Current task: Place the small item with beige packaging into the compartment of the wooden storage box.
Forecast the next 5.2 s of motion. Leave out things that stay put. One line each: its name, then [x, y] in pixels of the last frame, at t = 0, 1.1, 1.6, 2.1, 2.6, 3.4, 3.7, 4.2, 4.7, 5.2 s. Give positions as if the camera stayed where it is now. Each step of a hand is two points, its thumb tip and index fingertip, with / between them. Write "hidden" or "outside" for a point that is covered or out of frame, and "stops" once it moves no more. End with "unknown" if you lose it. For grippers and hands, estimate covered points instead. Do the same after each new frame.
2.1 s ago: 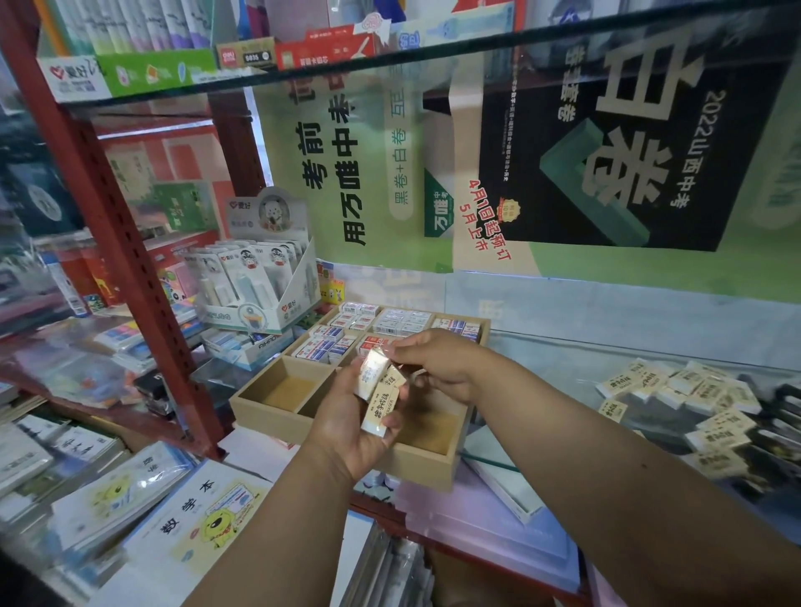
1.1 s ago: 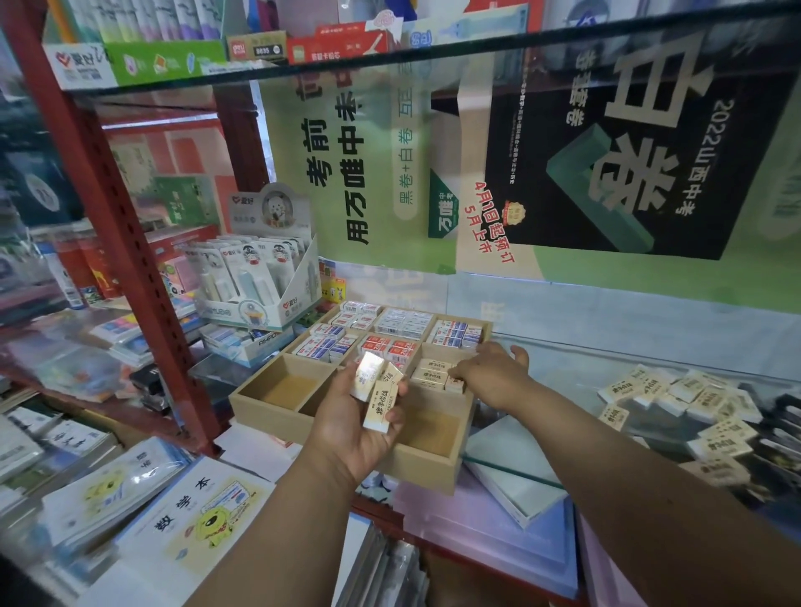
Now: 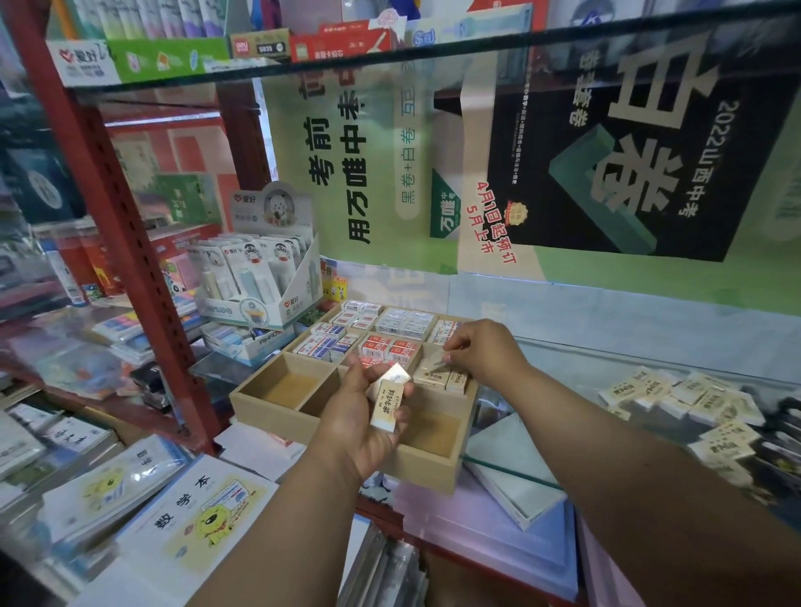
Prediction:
beige-sleeved eraser: [436, 355] [428, 371] hidden hidden hidden hidden hidden hidden hidden hidden
beige-sleeved eraser: [393, 374] [435, 351] [428, 364] hidden hidden hidden hidden hidden hidden hidden
beige-sleeved eraser: [387, 405] [381, 405] [391, 404] [392, 377] [380, 372] [424, 368] [433, 362] stops
left hand: [358, 350]/[391, 367] [384, 383]/[398, 375] [384, 414]/[390, 376] [389, 373]/[409, 370] [386, 368]/[412, 366] [351, 358]/[385, 363] [356, 360]/[382, 365] [467, 375]/[484, 380] [542, 398]/[592, 411] [572, 424]/[597, 434]
right hand: [444, 358]/[445, 354] [445, 352]/[443, 338] [440, 369]/[443, 368] [420, 390]/[391, 365] [399, 385]/[383, 359] [428, 381]/[427, 380] [454, 359]/[451, 356] [573, 420]/[587, 404] [554, 419]/[540, 393] [692, 476]/[717, 427]

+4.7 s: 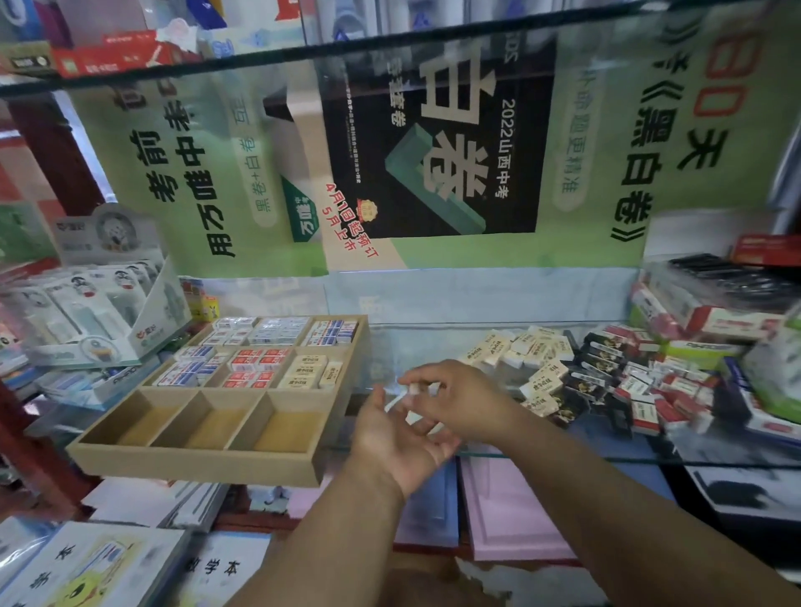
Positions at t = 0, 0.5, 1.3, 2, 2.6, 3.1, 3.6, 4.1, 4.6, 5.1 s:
beige-sleeved eraser: hidden hidden [445, 410] [445, 409] [366, 362] [328, 376] [330, 373] hidden hidden hidden
beige-sleeved eraser: hidden hidden [478, 368] [372, 420] [252, 397] [242, 403] [256, 398] [260, 375] [309, 358] hidden
beige-sleeved eraser: hidden [429, 440] [411, 447] [369, 448] [256, 423] [246, 427] [254, 423] [263, 411] [258, 411] [264, 419]
left hand: [395, 378]/[438, 381] [423, 396]/[440, 399] [399, 401]/[422, 406] [375, 380]/[393, 378] [247, 359]/[265, 351] [230, 365]/[249, 356] [236, 365]/[261, 361] [239, 369]/[282, 365] [225, 392]/[260, 369] [238, 386]/[269, 371]
right hand: [404, 395]/[393, 374] [526, 416]/[546, 371] [470, 387]/[468, 361] [466, 415]/[429, 402] [382, 371]/[369, 362] [328, 359]/[340, 357] [334, 362]/[328, 355] [264, 385]/[265, 367] [326, 349]/[322, 352] [255, 385]/[229, 384]

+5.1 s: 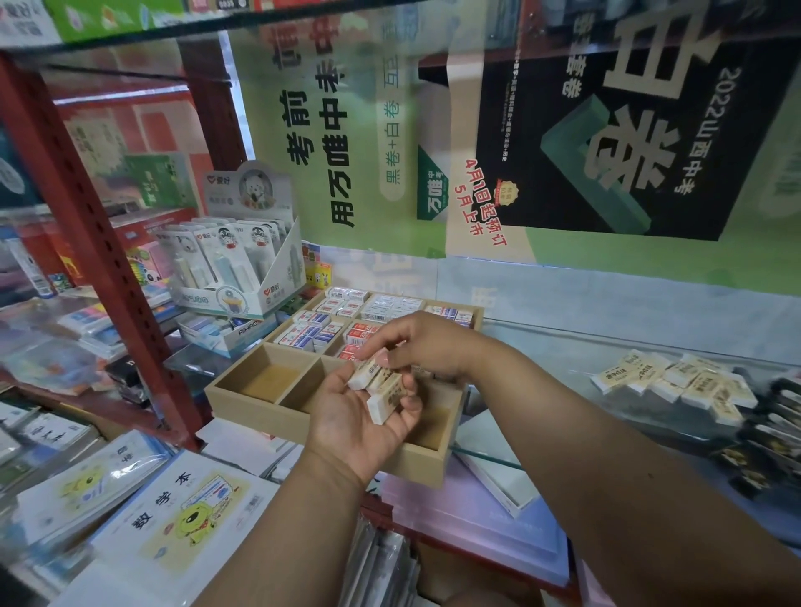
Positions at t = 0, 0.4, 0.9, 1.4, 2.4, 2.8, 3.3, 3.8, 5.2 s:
beige-sleeved eraser: [368, 370] [423, 342] hidden hidden hidden hidden hidden hidden hidden
beige-sleeved eraser: [382, 380] [381, 371] [381, 363] [419, 339] hidden hidden [421, 343] stops
beige-sleeved eraser: [386, 400] [379, 399] [379, 400] [372, 396] [392, 367] [397, 365] [458, 338] [455, 334] [445, 356]
left hand: [362, 360]/[397, 351] [383, 377]/[408, 360] [366, 362]/[409, 362] [364, 378]/[386, 349] [387, 376]/[391, 350] [397, 376]/[399, 348] [394, 373]/[394, 351] [392, 372]/[393, 350] [360, 351]/[388, 351]
right hand: [380, 362]/[357, 358] [439, 351]/[437, 349] [419, 342]/[416, 344] [437, 343]/[433, 327] [395, 381]/[392, 349] [410, 366]/[407, 341] [457, 343]/[450, 327] [459, 320]/[459, 312] [437, 362]/[447, 348]

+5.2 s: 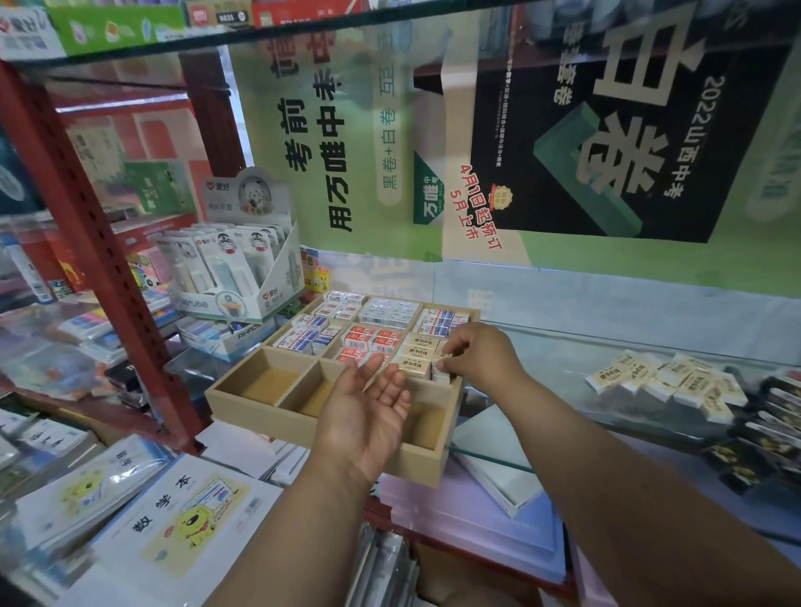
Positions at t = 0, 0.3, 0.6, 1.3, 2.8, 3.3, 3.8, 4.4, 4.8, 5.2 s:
handful of beige erasers: hidden hidden hidden [555, 414] [549, 399] [551, 400] [552, 402] [558, 403] [553, 400] [550, 402]
pile of beige erasers: [692, 383] [692, 383] [692, 383] [692, 383] [692, 383] [687, 374] [605, 403] stops
left hand: [359, 357]/[387, 356] [360, 358]/[385, 358] [410, 347]/[428, 351] [555, 397]/[573, 411] [525, 363]/[575, 374] [548, 373]/[559, 368] [547, 371]/[557, 367] [554, 370]/[563, 356] [548, 371]/[568, 370] [553, 378]/[556, 366]
right hand: [435, 366]/[444, 353] [429, 369]/[436, 348] [532, 353]/[551, 334] [561, 399]/[564, 367] [541, 394]/[524, 372] [622, 375]/[641, 366] [643, 335]/[649, 329] [589, 330]/[594, 323] [559, 343]/[567, 369] [635, 380]/[668, 389]

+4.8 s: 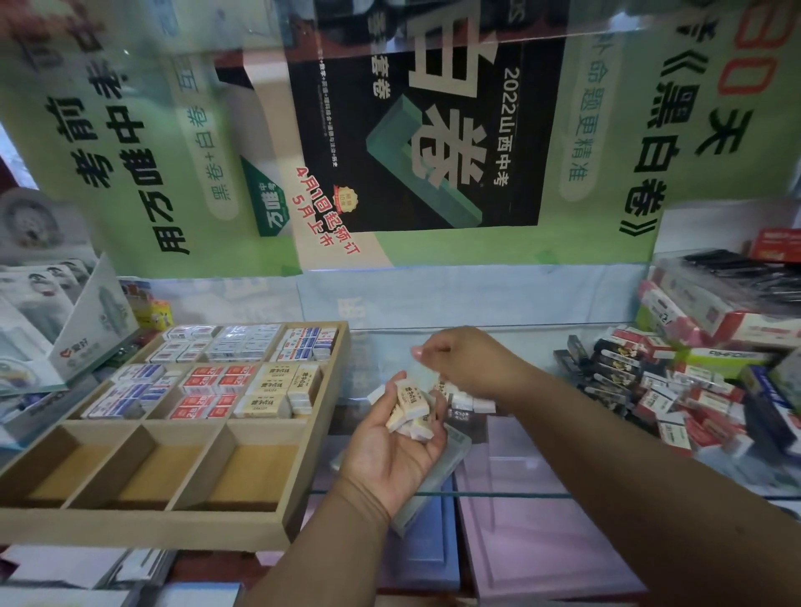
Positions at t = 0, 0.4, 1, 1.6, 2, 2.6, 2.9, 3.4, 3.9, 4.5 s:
handful of beige erasers: [411, 409] [406, 413] [410, 413] [408, 405] [397, 409] [399, 401] [387, 391] [193, 443] outside outside
beige-sleeved eraser: hidden hidden hidden hidden hidden [428, 367] [411, 328] [198, 362] [57, 448] [64, 463]
left hand: [402, 379]/[422, 374] [406, 387]/[410, 372] [402, 379]/[410, 361] [418, 389]/[412, 363] [407, 383]/[401, 372] [399, 377]/[409, 364] [393, 365]/[400, 354] [198, 410]/[227, 403] outside outside
right hand: [409, 348]/[423, 372] [496, 363]/[522, 368] [403, 379]/[426, 379] [420, 340]/[444, 379] [420, 375]/[452, 365] [426, 383]/[422, 373] [400, 327]/[393, 323] [228, 362]/[204, 347] [66, 453]/[59, 430] [74, 437]/[49, 441]

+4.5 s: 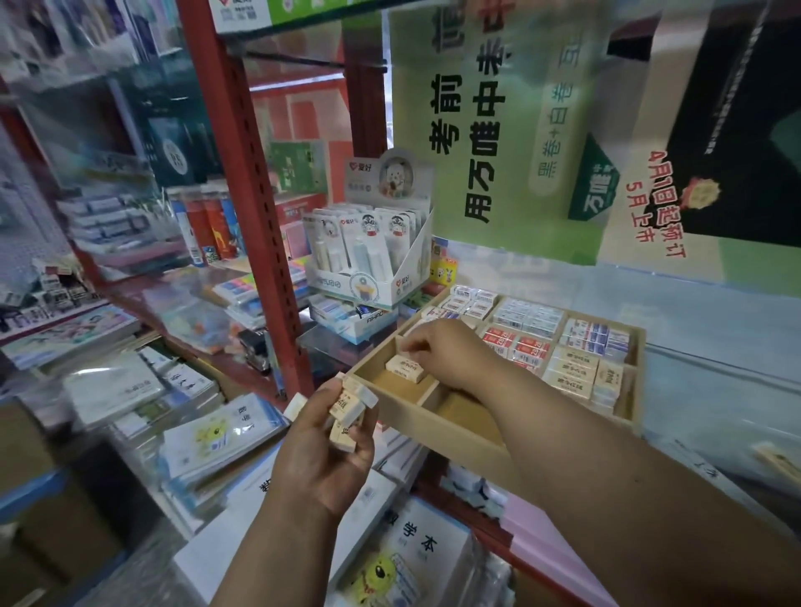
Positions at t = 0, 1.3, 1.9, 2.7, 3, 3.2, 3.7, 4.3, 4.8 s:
handful of beige erasers: [347, 408] [320, 367] [319, 376] [340, 352] [317, 370] [314, 373] [310, 376] [339, 381] [375, 379]
beige-sleeved eraser: hidden [336, 361] [337, 369] [375, 324] [392, 369] [392, 380] stops
left hand: [348, 382]/[352, 377] [330, 339]/[324, 335] [330, 346]/[326, 345] [343, 311]/[365, 327] [293, 326]/[328, 341] [289, 326]/[327, 345] [285, 331]/[325, 349] [332, 338]/[367, 357] [386, 308]/[414, 340]
right hand: [416, 352]/[397, 347] [397, 378]/[392, 374] [395, 371]/[406, 362] [393, 329]/[387, 317] [402, 368]/[391, 353] [405, 379]/[389, 374] [387, 380]/[399, 382] [383, 339]/[370, 325] [388, 354]/[377, 313]

